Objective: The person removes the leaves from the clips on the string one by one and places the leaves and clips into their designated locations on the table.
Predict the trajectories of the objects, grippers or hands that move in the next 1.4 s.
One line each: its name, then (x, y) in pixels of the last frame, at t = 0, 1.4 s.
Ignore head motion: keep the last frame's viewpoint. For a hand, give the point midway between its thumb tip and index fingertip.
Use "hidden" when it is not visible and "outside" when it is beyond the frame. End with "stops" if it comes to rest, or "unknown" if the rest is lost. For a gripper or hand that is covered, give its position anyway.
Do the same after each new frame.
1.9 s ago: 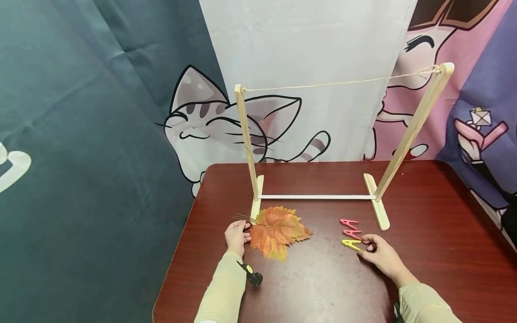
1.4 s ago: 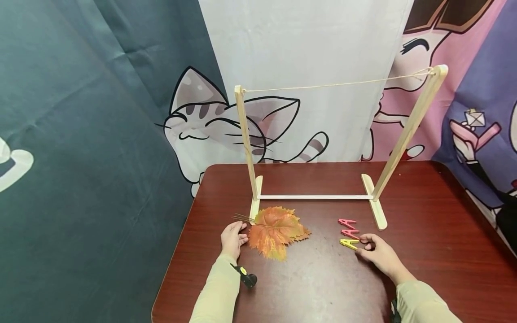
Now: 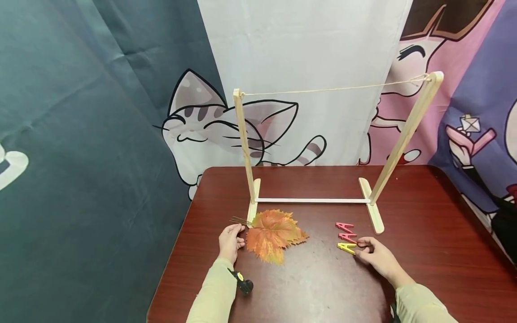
left hand: (239, 227) (234, 195)
right hand: (358, 249) (393, 199)

